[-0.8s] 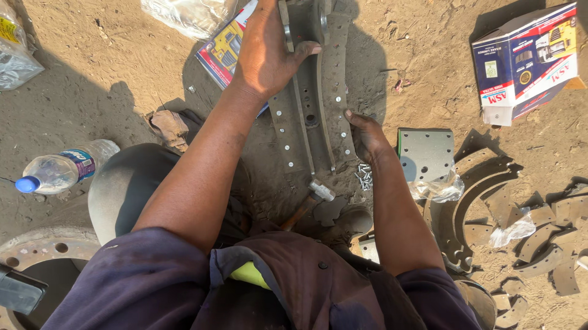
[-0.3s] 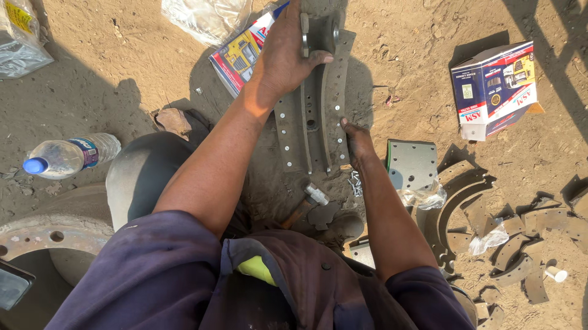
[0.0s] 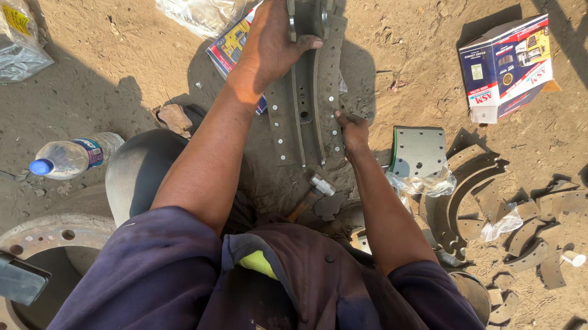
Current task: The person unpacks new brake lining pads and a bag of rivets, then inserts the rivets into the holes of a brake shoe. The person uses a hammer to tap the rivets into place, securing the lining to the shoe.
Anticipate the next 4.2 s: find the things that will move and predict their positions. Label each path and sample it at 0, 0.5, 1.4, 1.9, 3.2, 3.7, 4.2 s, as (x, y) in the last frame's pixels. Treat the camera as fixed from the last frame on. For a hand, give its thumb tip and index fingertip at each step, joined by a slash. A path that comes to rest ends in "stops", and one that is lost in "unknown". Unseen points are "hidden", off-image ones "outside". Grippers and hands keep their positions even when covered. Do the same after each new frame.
curved metal brake shoe with lining and rivets: (304, 90) (308, 88) (304, 81) (305, 81) (292, 74) (281, 67) (281, 67)
phone in dark flip case: (20, 279) (20, 279) (20, 279) (20, 279) (20, 279) outside outside
left hand: (320, 46)/outside (327, 45)/(314, 5) unknown

